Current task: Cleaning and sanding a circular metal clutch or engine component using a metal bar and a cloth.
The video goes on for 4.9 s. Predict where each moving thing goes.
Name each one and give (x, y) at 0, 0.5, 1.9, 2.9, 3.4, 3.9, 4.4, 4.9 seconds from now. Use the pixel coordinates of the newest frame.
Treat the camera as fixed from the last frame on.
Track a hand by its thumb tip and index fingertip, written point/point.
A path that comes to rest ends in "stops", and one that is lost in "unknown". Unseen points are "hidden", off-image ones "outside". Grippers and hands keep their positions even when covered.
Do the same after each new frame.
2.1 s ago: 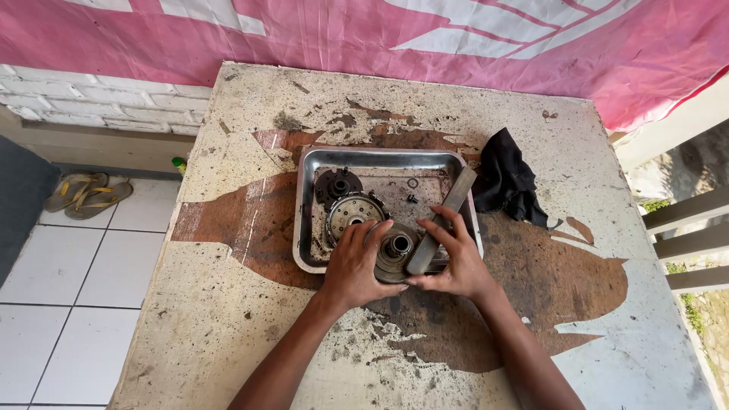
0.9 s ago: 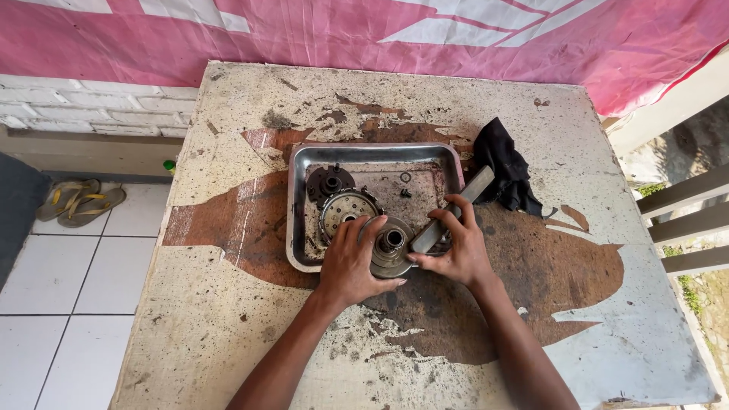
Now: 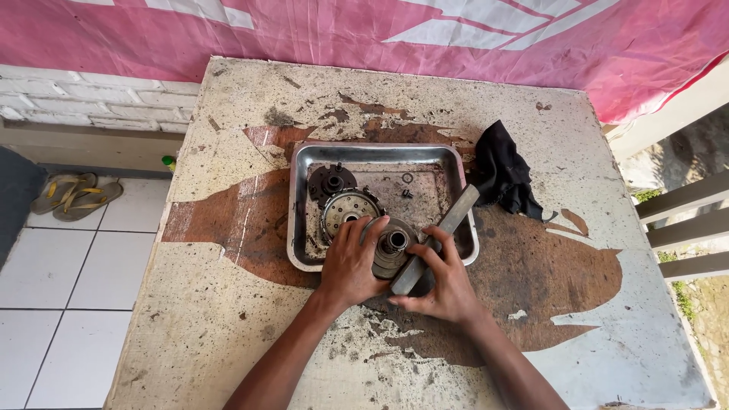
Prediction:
flat metal bar: (435, 240) (433, 240) (461, 221) (459, 216) (460, 218) (454, 226) (443, 236) (436, 243)
right hand: (389, 303)/(406, 251) (387, 303)/(403, 252) (407, 259)/(436, 220) (414, 256)/(439, 219) (408, 267)/(433, 224) (407, 281)/(428, 234) (396, 293)/(416, 242) (388, 305)/(408, 254)

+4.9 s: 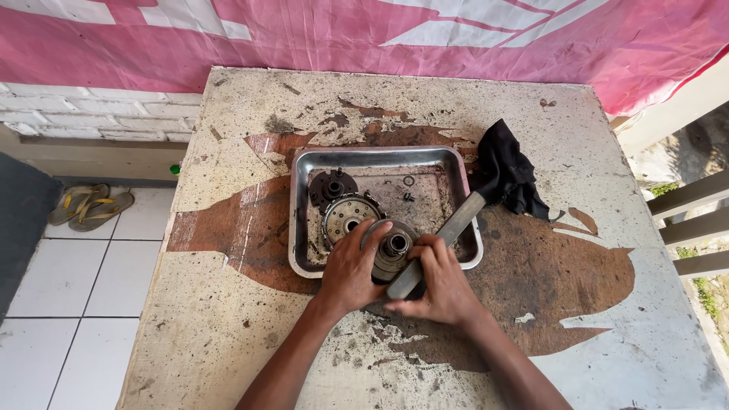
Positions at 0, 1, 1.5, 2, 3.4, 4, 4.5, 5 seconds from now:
flat metal bar: (436, 246) (435, 251) (439, 247) (451, 240) (446, 241) (451, 244) stops
right hand: (388, 310)/(408, 258) (382, 313)/(408, 259) (385, 305)/(415, 251) (394, 281)/(426, 239) (423, 278)/(407, 262) (422, 278)/(408, 266) (415, 285)/(403, 273) (423, 281)/(404, 269)

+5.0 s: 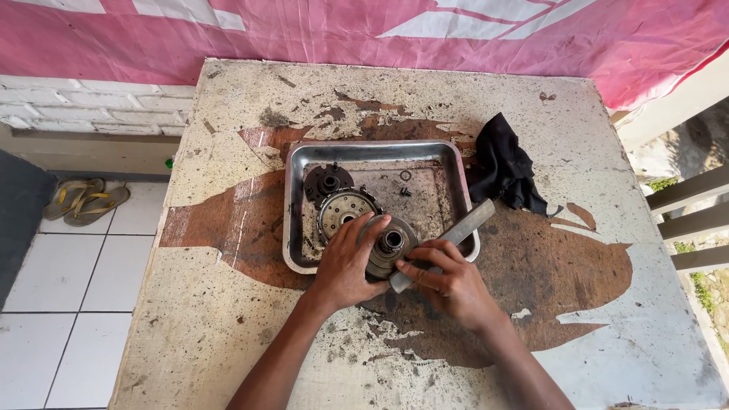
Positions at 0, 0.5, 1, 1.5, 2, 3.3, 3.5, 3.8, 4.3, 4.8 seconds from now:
flat metal bar: (442, 245) (432, 248) (434, 241) (438, 233) (439, 234) (446, 231) (444, 233) (446, 231) (452, 231) (455, 234)
right hand: (417, 278)/(398, 266) (403, 287)/(387, 277) (406, 284)/(394, 272) (418, 278)/(403, 267) (416, 277)/(403, 268) (415, 270)/(406, 255) (413, 272)/(402, 260) (420, 269)/(409, 254) (425, 266)/(412, 253) (425, 269)/(414, 258)

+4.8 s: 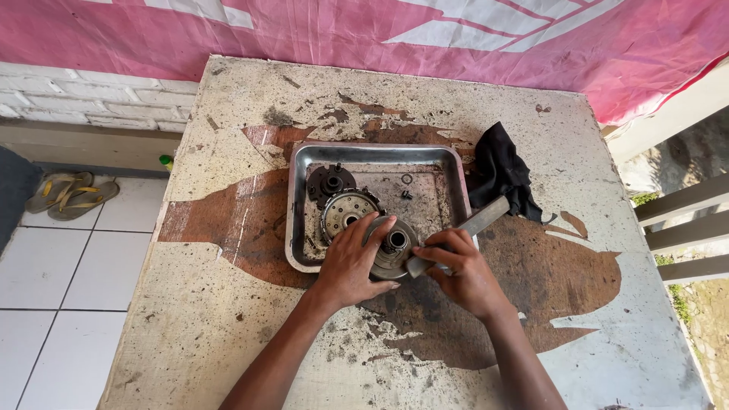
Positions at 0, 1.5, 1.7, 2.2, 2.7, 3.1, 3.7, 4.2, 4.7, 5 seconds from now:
flat metal bar: (458, 237) (476, 234) (446, 251) (451, 248) (461, 248) (478, 246) (477, 245) (476, 248) (467, 252) (450, 255)
right hand: (427, 270)/(417, 258) (435, 265)/(427, 253) (407, 287)/(397, 277) (412, 282)/(403, 273) (414, 275)/(406, 264) (436, 271)/(428, 248) (437, 270)/(431, 253) (437, 273)/(430, 253) (429, 277)/(421, 264) (409, 286)/(400, 276)

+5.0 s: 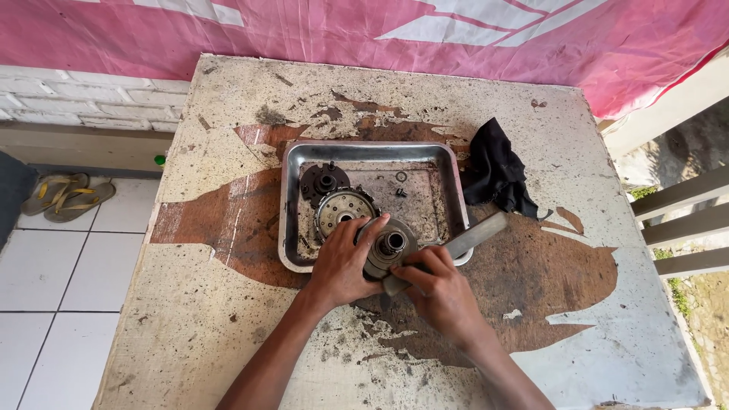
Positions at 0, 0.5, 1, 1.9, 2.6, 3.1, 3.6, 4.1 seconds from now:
flat metal bar: (444, 254) (457, 248) (462, 241) (458, 245) (447, 226) (500, 253) (475, 246) (475, 246)
black cloth: (496, 170) (496, 170) (496, 170) (496, 170) (496, 170) (496, 170) (503, 163) (557, 138)
right hand: (403, 286)/(394, 276) (416, 277)/(407, 266) (425, 269)/(415, 255) (418, 283)/(410, 269) (452, 276)/(432, 269) (441, 249)/(434, 221) (463, 168)/(479, 143) (555, 146)/(564, 146)

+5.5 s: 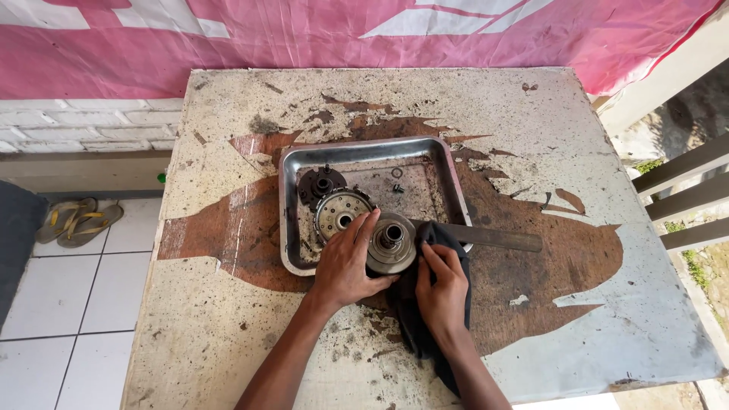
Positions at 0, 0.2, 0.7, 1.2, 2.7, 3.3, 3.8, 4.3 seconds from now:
black cloth: (427, 296) (430, 289) (435, 307) (429, 311) (426, 299) (424, 301) (425, 317) (429, 302)
left hand: (390, 275)/(378, 209) (395, 281)/(377, 212) (394, 283)/(381, 206) (395, 276)/(370, 204) (382, 275)/(358, 201) (361, 266)/(357, 202) (396, 280)/(368, 204) (394, 277)/(373, 205)
right hand: (422, 260)/(420, 245) (415, 271)/(412, 252) (424, 262)/(423, 242) (407, 301)/(396, 278) (398, 299)/(387, 266) (380, 291)/(372, 257) (424, 269)/(423, 243) (409, 274)/(421, 239)

